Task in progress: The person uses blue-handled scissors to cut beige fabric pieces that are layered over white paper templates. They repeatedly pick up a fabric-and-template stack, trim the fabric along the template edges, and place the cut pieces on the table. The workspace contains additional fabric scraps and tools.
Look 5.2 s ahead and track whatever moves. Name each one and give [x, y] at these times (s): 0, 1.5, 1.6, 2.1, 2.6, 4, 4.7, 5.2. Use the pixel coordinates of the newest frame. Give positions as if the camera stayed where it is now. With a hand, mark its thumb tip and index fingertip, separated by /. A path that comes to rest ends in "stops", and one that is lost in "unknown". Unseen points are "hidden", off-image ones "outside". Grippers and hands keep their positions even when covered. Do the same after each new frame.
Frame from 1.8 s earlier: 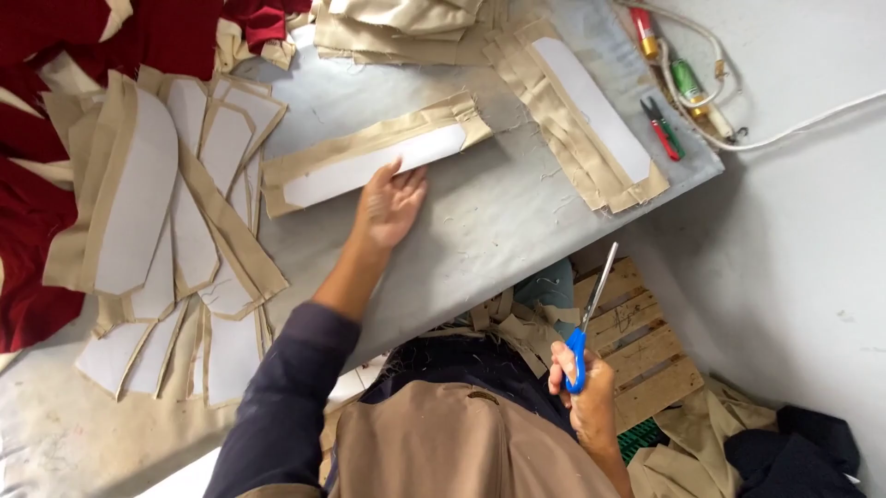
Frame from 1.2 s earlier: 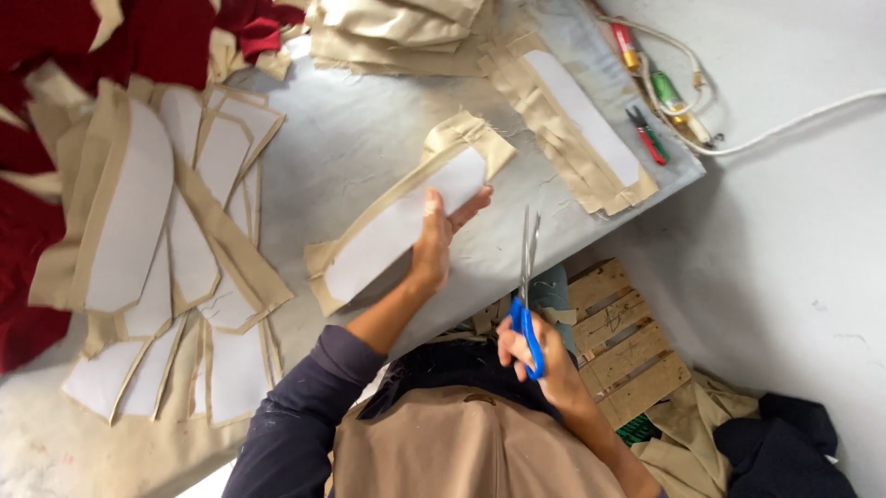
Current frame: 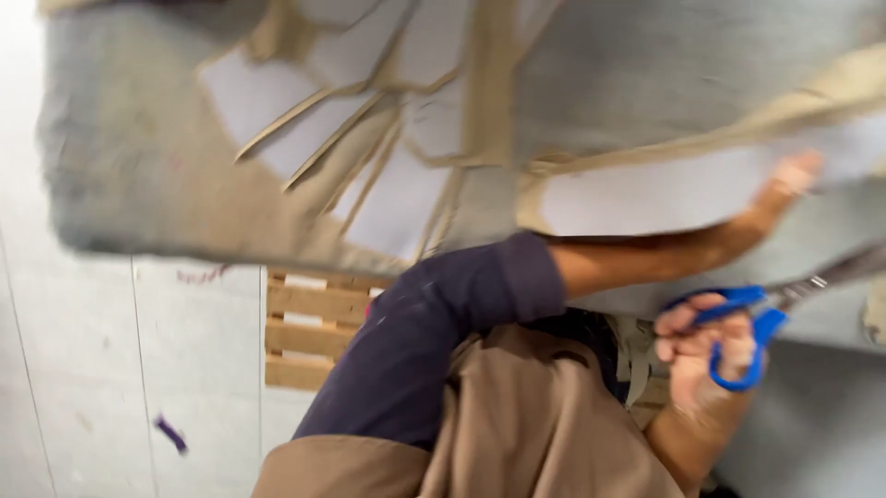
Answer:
blue-handled scissors: [778, 299] [784, 277] [787, 278] [771, 274] [771, 280] [755, 284] [793, 280] [814, 284]
beige fabric piece with white template: [706, 180] [777, 181] [771, 180] [817, 190] [747, 164] [853, 172] [799, 164] [786, 166]
left hand: [777, 198]/[793, 167] [815, 179]/[835, 191] [807, 179]/[828, 194] [865, 180]/[884, 198] [779, 172]/[803, 174] outside [868, 220]/[857, 169] [845, 242]/[844, 189]
right hand: [731, 323]/[703, 307] [738, 289]/[718, 300] [743, 288]/[721, 301] [725, 280]/[706, 305] [720, 290]/[705, 315] [701, 298]/[697, 321] [741, 293]/[728, 318] [759, 297]/[737, 322]

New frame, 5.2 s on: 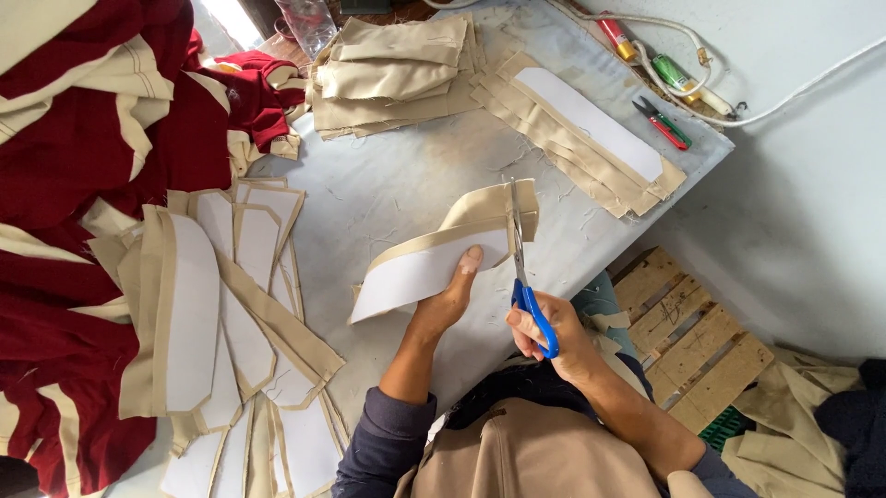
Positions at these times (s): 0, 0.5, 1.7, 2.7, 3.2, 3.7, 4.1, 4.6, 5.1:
blue-handled scissors: [521, 278] [524, 278] [513, 308] [562, 288] [593, 293] [601, 302] [598, 302] [597, 311] [603, 313]
beige fabric piece with white template: [436, 256] [438, 257] [375, 233] [385, 223] [355, 207] [362, 185] [394, 223] [400, 221] [288, 267]
small beige fabric offcut: hidden hidden [490, 248] [504, 243] [520, 406] hidden hidden hidden hidden
left hand: [494, 258]/[480, 229] [501, 266]/[487, 235] [438, 218]/[431, 203] [489, 248]/[468, 202] [406, 208]/[400, 189] [354, 250]/[346, 240] [390, 284]/[343, 272] [398, 263]/[372, 246] [300, 288]/[295, 291]
right hand: [507, 312]/[518, 332] [508, 310]/[520, 331] [509, 348]/[528, 352] [544, 319]/[558, 334] [570, 325]/[578, 343] [578, 330]/[587, 348] [577, 331]/[586, 348] [575, 339]/[584, 357] [583, 346]/[583, 356]

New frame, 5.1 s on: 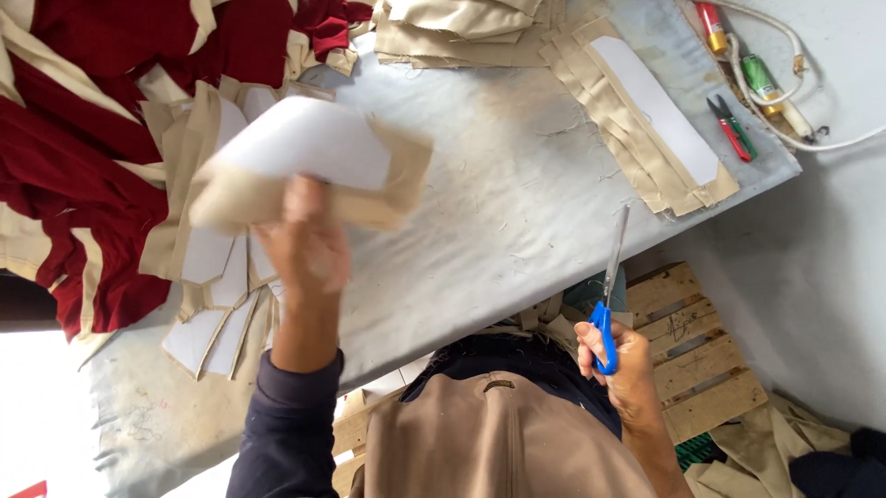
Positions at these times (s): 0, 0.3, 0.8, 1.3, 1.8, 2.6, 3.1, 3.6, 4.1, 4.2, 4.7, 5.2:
blue-handled scissors: [606, 302] [553, 308] [518, 303] [513, 294] [515, 294] [514, 290] [520, 282] stops
beige fabric piece with white template: [316, 166] [401, 201] [432, 197] [418, 202] [421, 199] [423, 204] [436, 211] stops
left hand: [323, 189]/[317, 192] [466, 210]/[463, 199] [464, 203]/[466, 195] [459, 203]/[456, 192] [455, 202]/[454, 192] [461, 208]/[458, 196] [478, 220]/[476, 206] [479, 220]/[478, 209] [490, 227]/[481, 203] stops
right hand: [577, 328]/[574, 338] [530, 344]/[535, 342] [496, 342]/[504, 341] [493, 329]/[501, 335] [494, 326]/[504, 337] [493, 319]/[505, 334] [497, 315]/[503, 322] [500, 311]/[507, 325] [502, 313]/[504, 322] [501, 313]/[504, 323] stops

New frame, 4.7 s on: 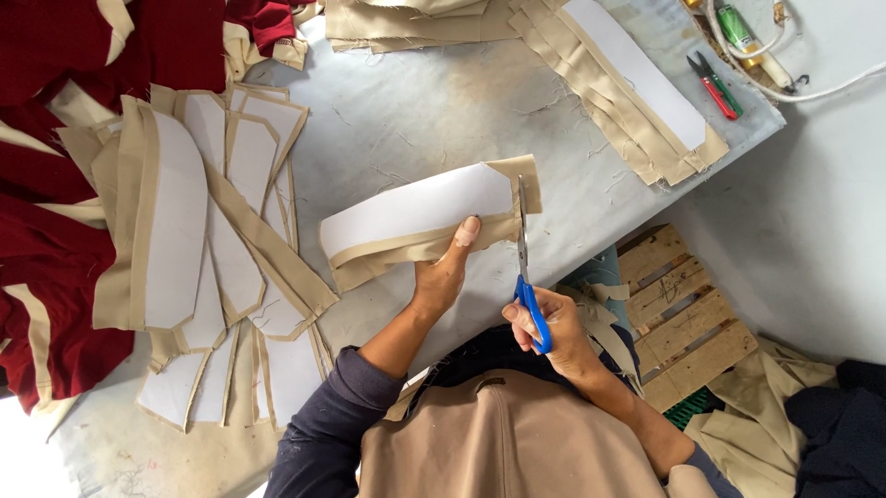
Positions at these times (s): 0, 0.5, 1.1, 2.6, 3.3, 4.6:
blue-handled scissors: [523, 275] [526, 276] [515, 282] [517, 286] [514, 282] [526, 301]
beige fabric piece with white template: [425, 214] [429, 216] [412, 218] [412, 211] [404, 203] [393, 195]
left hand: [479, 222]/[464, 195] [482, 221]/[467, 195] [460, 212]/[446, 188] [462, 226]/[451, 196] [457, 223]/[447, 194] [433, 216]/[427, 188]
right hand: [504, 308]/[516, 324] [504, 307]/[514, 326] [495, 314]/[509, 329] [500, 318]/[514, 333] [502, 318]/[509, 332] [523, 347]/[538, 347]

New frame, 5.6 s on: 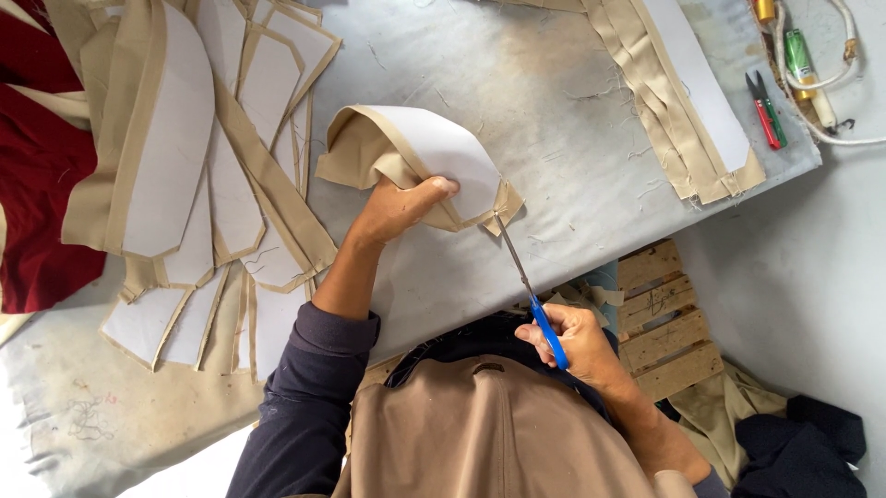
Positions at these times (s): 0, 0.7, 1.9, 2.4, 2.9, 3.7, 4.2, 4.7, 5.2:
blue-handled scissors: [532, 295] [550, 300] [644, 307] [734, 361] [732, 368] [671, 328] [658, 332] [592, 298] [537, 255]
beige fabric piece with white template: [418, 159] [216, 15] [195, 95] stops
beige fabric piece with white template: [692, 83] [692, 83] [692, 83] [692, 83] [685, 107] [512, 141] [509, 135] [537, 187] [478, 182]
small beige fabric offcut: [507, 208] [507, 208] [636, 337] hidden hidden hidden hidden hidden hidden
left hand: [464, 191]/[456, 151] outside [560, 293]/[561, 269] [669, 124]/[649, 115] [676, 105]/[666, 116] [487, 201]/[497, 200] [544, 130]/[539, 146] [516, 179]/[583, 164] [449, 197]/[527, 175]
right hand: [515, 333]/[533, 343] [534, 331]/[563, 353] [616, 328]/[619, 348] [697, 371]/[686, 386] [699, 376]/[687, 392] [642, 342]/[638, 360] [633, 351]/[621, 366] [564, 333]/[557, 332] [511, 290]/[502, 298]

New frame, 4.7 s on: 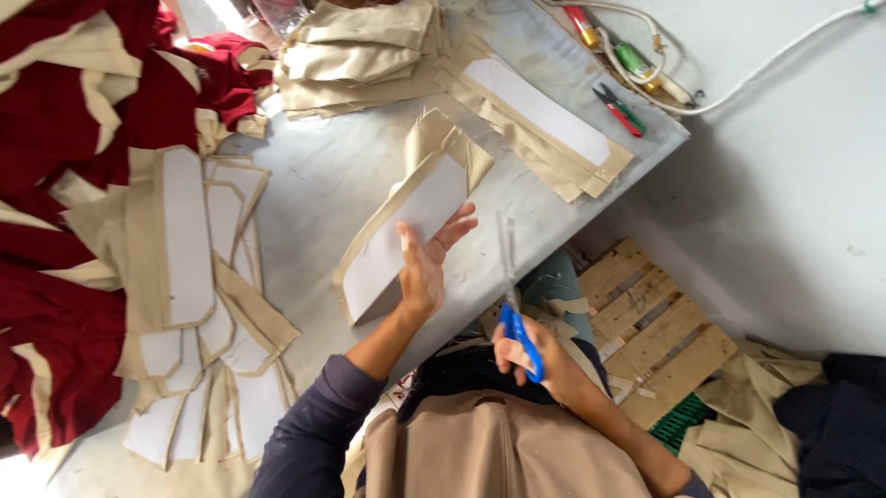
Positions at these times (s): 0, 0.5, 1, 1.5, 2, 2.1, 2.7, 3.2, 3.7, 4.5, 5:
blue-handled scissors: [514, 304] [443, 280] [431, 276] [431, 278] [434, 282] [431, 287] [437, 285] [440, 284] [444, 286] [447, 281] [451, 281]
beige fabric piece with white template: [408, 225] [368, 236] [360, 240] [360, 241] [355, 240] [351, 247] stops
left hand: [391, 225]/[454, 197] [354, 254]/[418, 219] [354, 258]/[414, 220] [355, 259]/[415, 223] [346, 251]/[392, 212] [357, 245]/[391, 214] [383, 238]/[398, 227] [386, 238]/[402, 226] [389, 237]/[403, 226] [397, 239]/[404, 220] [377, 231]/[398, 219]
right hand: [494, 341]/[495, 344] [427, 315]/[429, 325] [413, 308]/[416, 325] [413, 308]/[421, 330] [414, 311]/[424, 333] [414, 316]/[425, 336] [424, 320]/[431, 332] [426, 321]/[433, 334] [431, 321]/[441, 337] [433, 313]/[439, 330] [434, 313]/[443, 332]

